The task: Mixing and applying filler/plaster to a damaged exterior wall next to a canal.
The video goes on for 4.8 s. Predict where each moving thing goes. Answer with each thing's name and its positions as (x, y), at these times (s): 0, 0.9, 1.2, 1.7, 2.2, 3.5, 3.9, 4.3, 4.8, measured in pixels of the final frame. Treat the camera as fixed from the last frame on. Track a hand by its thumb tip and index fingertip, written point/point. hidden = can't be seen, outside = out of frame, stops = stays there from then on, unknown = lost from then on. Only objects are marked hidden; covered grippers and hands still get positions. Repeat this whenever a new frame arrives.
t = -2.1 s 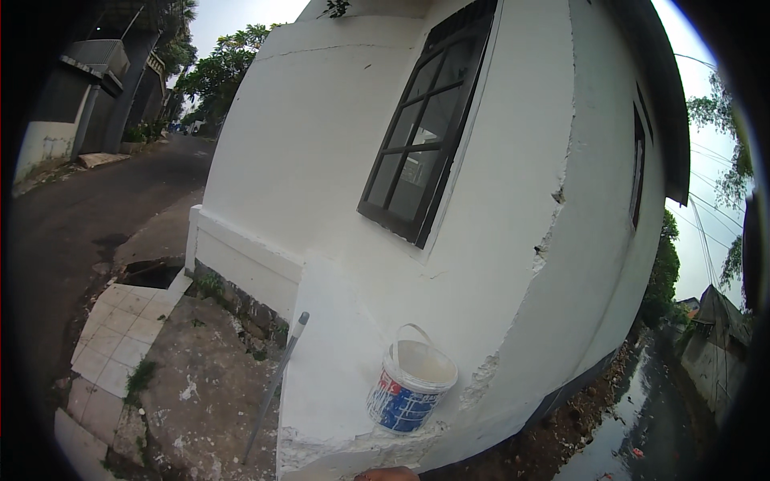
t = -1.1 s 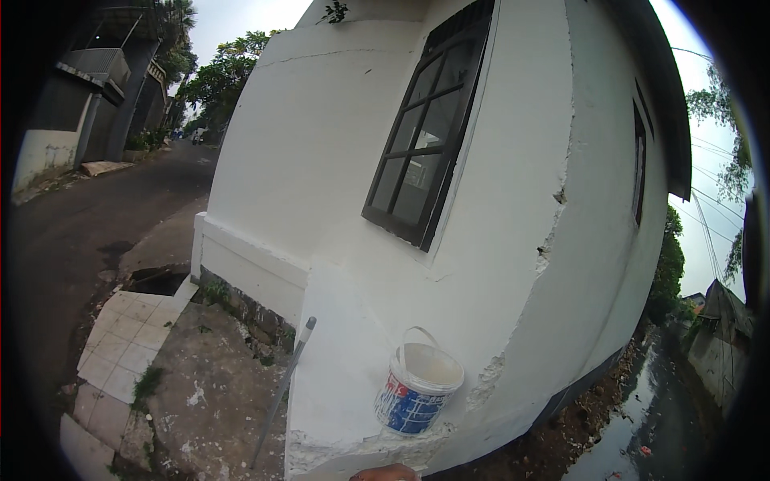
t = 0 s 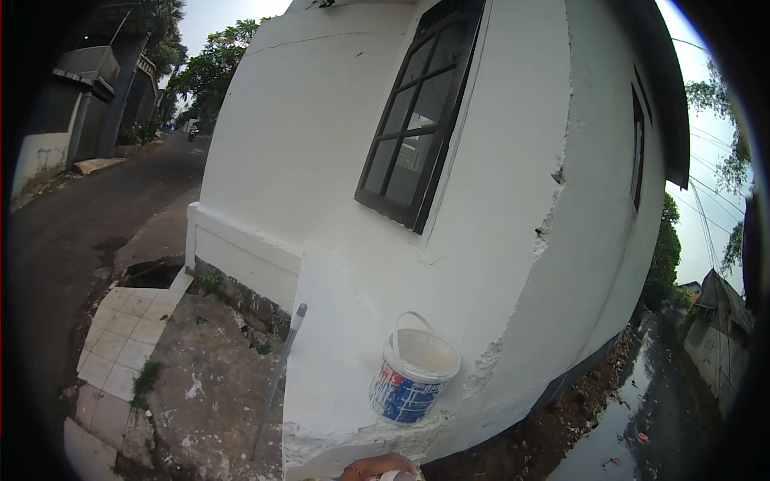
light blue and red paint bucket with white rim: (395, 476) outside outside outside outside outside outside stops

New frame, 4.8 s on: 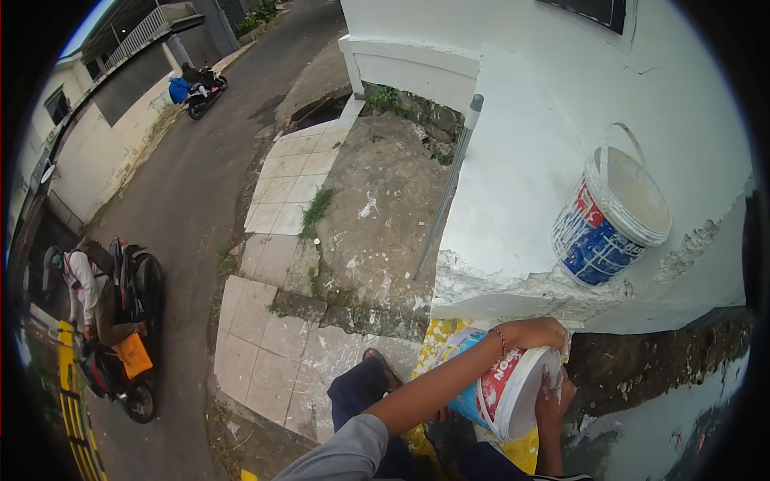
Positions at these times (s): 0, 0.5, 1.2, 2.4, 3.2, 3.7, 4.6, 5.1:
left hand: (559, 348)/(560, 354) (544, 340)/(552, 349) (544, 340)/(556, 348) (552, 341)/(558, 349) (544, 338)/(556, 346) stops
right hand: (547, 373)/(550, 372) (541, 370)/(544, 372) (540, 371)/(543, 369) (535, 365)/(543, 369) (544, 367)/(547, 360) stops

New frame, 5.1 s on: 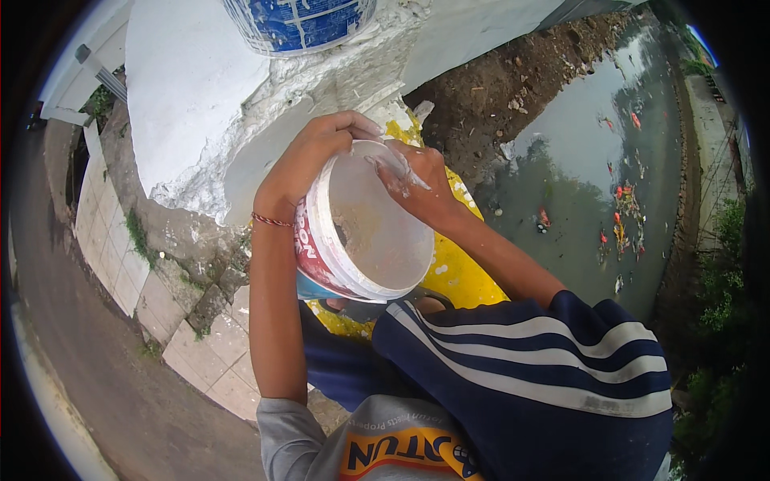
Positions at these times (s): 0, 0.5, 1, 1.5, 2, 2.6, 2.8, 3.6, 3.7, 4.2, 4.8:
light blue and red paint bucket with white rim: (362, 222) (363, 221) (343, 226) (320, 228) (343, 214) (315, 244) (308, 259) (360, 197) (359, 197) (342, 206) (349, 203)
left hand: (345, 150)/(377, 139) (347, 149)/(378, 139) (304, 158)/(336, 131) (275, 182)/(281, 154) (293, 168)/(293, 148) (258, 209)/(250, 183) (249, 224)/(245, 201) (310, 229)/(293, 210) (311, 234)/(292, 212) (289, 227)/(270, 188) (300, 233)/(288, 185)
right hand: (380, 167)/(385, 161) (377, 166)/(384, 160) (358, 174)/(358, 152) (354, 164)/(358, 160) (360, 147)/(360, 142) (306, 194)/(301, 179) (298, 215)/(284, 195) (327, 239)/(327, 237) (329, 242)/(327, 239) (340, 273)/(335, 265) (378, 287)/(358, 266)

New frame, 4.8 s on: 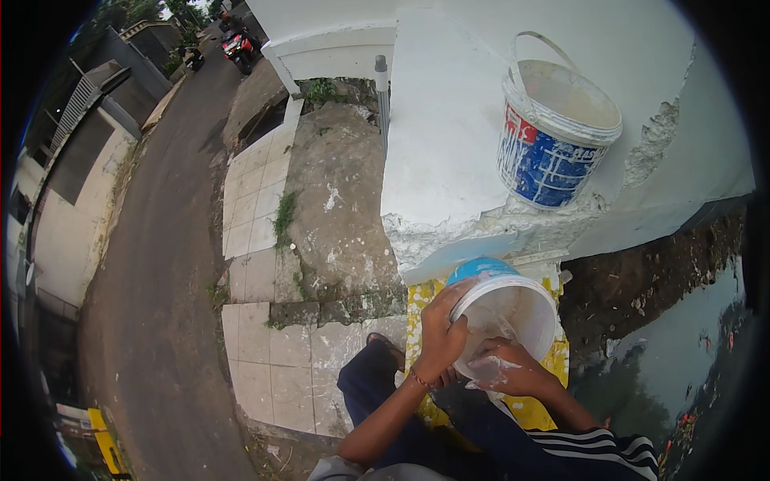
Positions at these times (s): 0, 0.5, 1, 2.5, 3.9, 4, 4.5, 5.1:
light blue and red paint bucket with white rim: (499, 320) (504, 324) (497, 331) stops
left hand: (458, 318)/(473, 283) (467, 327)/(482, 288) (456, 338)/(464, 290) (452, 349)/(466, 298) stops

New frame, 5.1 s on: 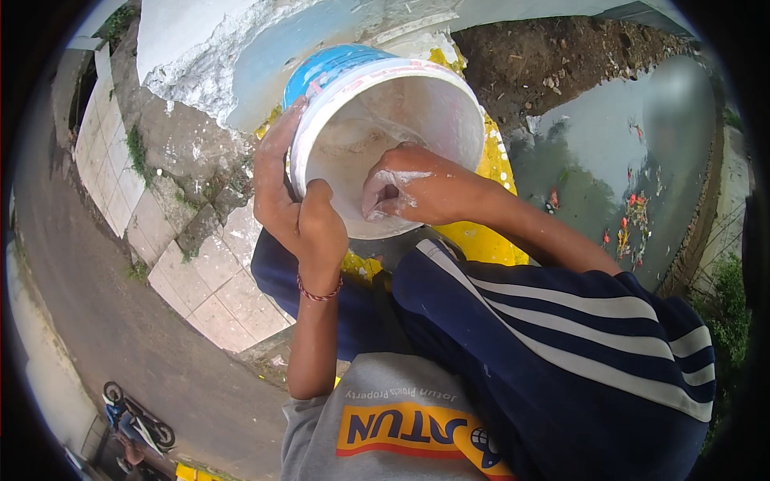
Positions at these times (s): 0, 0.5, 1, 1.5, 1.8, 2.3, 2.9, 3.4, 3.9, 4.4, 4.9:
light blue and red paint bucket with white rim: (383, 141) (380, 142) (385, 142) (382, 144) (383, 142) (380, 136) (380, 132) (399, 150) (402, 162) stops
left hand: (319, 187)/(300, 111) (309, 190)/(282, 119) (319, 195)/(299, 119) (320, 202)/(289, 129) (320, 200)/(291, 126) (345, 208)/(286, 151) (304, 131)/(305, 59) (412, 197)/(411, 145) (412, 169)/(406, 107) (327, 86)/(341, 93) (342, 88)/(345, 93)
right hand: (381, 213)/(374, 209) (379, 212)/(374, 211) (386, 213)/(376, 206) (383, 215)/(378, 212) (385, 209)/(377, 201) (414, 189)/(396, 172) (438, 174)/(403, 152) (463, 173)/(460, 118) (452, 168)/(471, 120) (449, 162)/(462, 129) (441, 159)/(460, 125)

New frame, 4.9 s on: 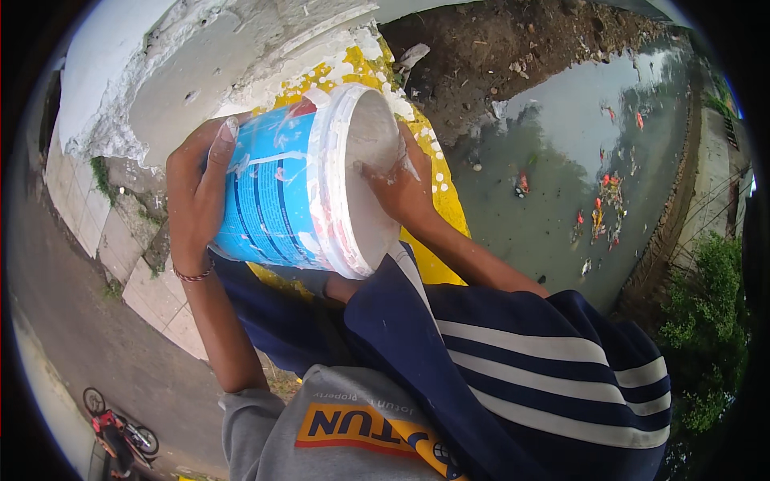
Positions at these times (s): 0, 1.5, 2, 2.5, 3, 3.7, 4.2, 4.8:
light blue and red paint bucket with white rim: (313, 183) (278, 158) (275, 152) (269, 156) (263, 159) (265, 160) (277, 159) (260, 160)
left hand: (225, 123)/(244, 119) (167, 169)/(181, 158) (171, 164)/(180, 155) (165, 177)/(171, 168) (174, 139)/(182, 141) (183, 123)/(204, 139) (207, 108)/(203, 139) (170, 130)/(196, 140)
right hand: (363, 168)/(382, 127) (324, 133)/(331, 94) (327, 119)/(339, 75) (315, 121)/(327, 74) (293, 101)/(287, 58) (291, 109)/(300, 61) (293, 116)/(320, 33) (290, 107)/(286, 57)

